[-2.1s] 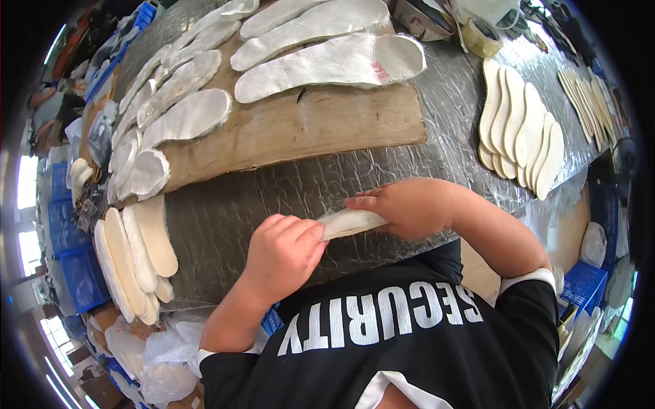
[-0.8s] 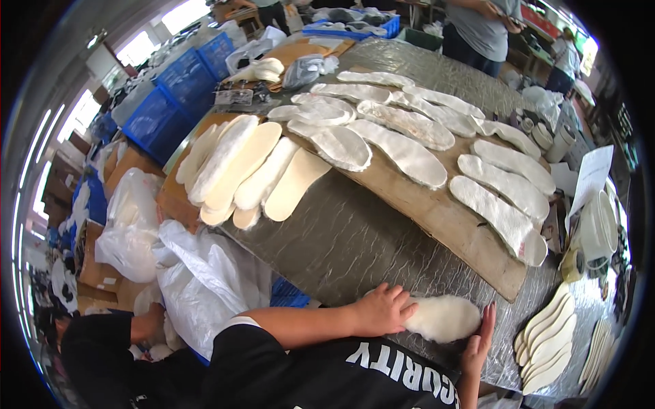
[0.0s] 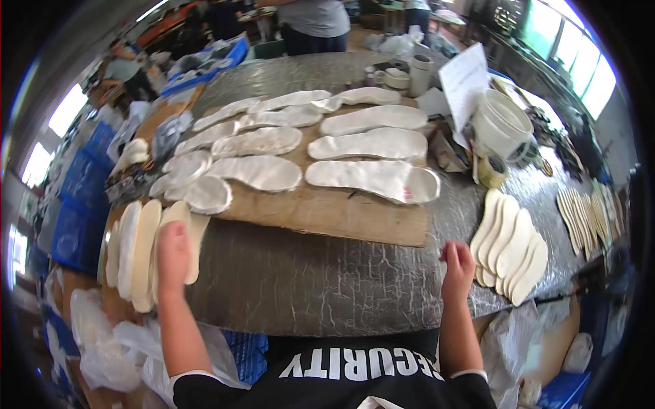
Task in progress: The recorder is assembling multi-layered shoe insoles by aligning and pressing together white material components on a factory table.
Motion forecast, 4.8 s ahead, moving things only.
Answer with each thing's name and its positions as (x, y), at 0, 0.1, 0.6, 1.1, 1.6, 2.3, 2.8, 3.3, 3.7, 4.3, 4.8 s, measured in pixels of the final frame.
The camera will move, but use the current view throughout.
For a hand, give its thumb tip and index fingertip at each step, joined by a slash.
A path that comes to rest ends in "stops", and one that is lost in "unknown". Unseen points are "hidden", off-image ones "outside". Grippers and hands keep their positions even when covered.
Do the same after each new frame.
white fleece insole with red stamp: (374, 178) (374, 178) (397, 222) (418, 297) (385, 285) (381, 284) (381, 288) (415, 290) (443, 293) (459, 278) (459, 278)
cream felt insole: (531, 272) (531, 272) (531, 272) (531, 272) (531, 272) (531, 272) (531, 272) (531, 272) (531, 272) (536, 272) (578, 307)
left hand: (190, 234)/(186, 229) (261, 237)/(259, 227) (311, 231)/(311, 228) (362, 304)/(364, 292) (317, 306)/(321, 295) (311, 298)/(309, 295) (301, 294)/(306, 292) (353, 292)/(368, 294) (415, 278)/(427, 277) (494, 295)/(504, 292) (516, 268)/(507, 276)
right hand: (448, 246)/(443, 245) (452, 211)/(447, 214) (432, 264)/(437, 262) (458, 311)/(464, 306) (434, 296)/(438, 289) (428, 296)/(431, 277) (425, 300)/(426, 284) (431, 301)/(438, 291) (475, 298)/(496, 290) (527, 295)/(526, 295) (561, 337)/(561, 335)

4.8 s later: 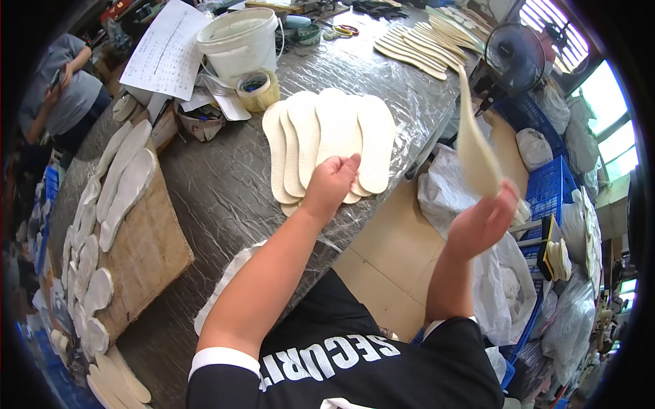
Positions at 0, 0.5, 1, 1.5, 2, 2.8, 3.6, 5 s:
white fleece insole with red stamp: (229, 276) (229, 276) (256, 261) (275, 242) (294, 257) hidden (297, 261) hidden
cream felt insole: (475, 145) (233, 248) (217, 315) (241, 294) (241, 290) stops
left hand: (353, 157)/(357, 169) (232, 328)/(238, 270) (233, 358)/(196, 318) (246, 335)/(216, 282) (248, 333)/(218, 280) (249, 332)/(219, 278) (248, 328)/(223, 273) (247, 326)/(227, 273)
right hand: (483, 193)/(482, 188) (313, 289)/(323, 271) (305, 260)/(287, 241) (299, 282)/(290, 249) (296, 283)/(287, 251) unknown

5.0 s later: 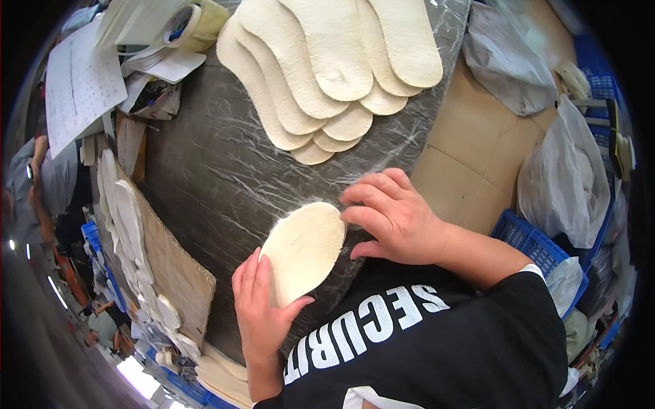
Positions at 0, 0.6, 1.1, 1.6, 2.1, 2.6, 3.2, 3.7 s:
white fleece insole with red stamp: hidden (277, 233) (268, 237) (298, 308) (294, 274) (292, 238) (294, 241) (308, 246)
cream felt insole: (293, 263) (303, 269) (304, 262) (288, 256) (304, 260) (318, 262) (310, 267) (318, 272)
left hand: (310, 302)/(266, 257) (322, 304)/(282, 260) (327, 307)/(276, 257) (309, 292)/(265, 247) (327, 297)/(277, 255) (341, 301)/(291, 257) (318, 292)/(284, 255) (297, 270)/(296, 270)
right hand: (364, 255)/(343, 220) (366, 268)/(305, 220) (362, 295)/(349, 280) (357, 286)/(333, 274) (370, 291)/(346, 281) (388, 281)/(363, 273) (361, 275)/(306, 249) (347, 258)/(313, 279)

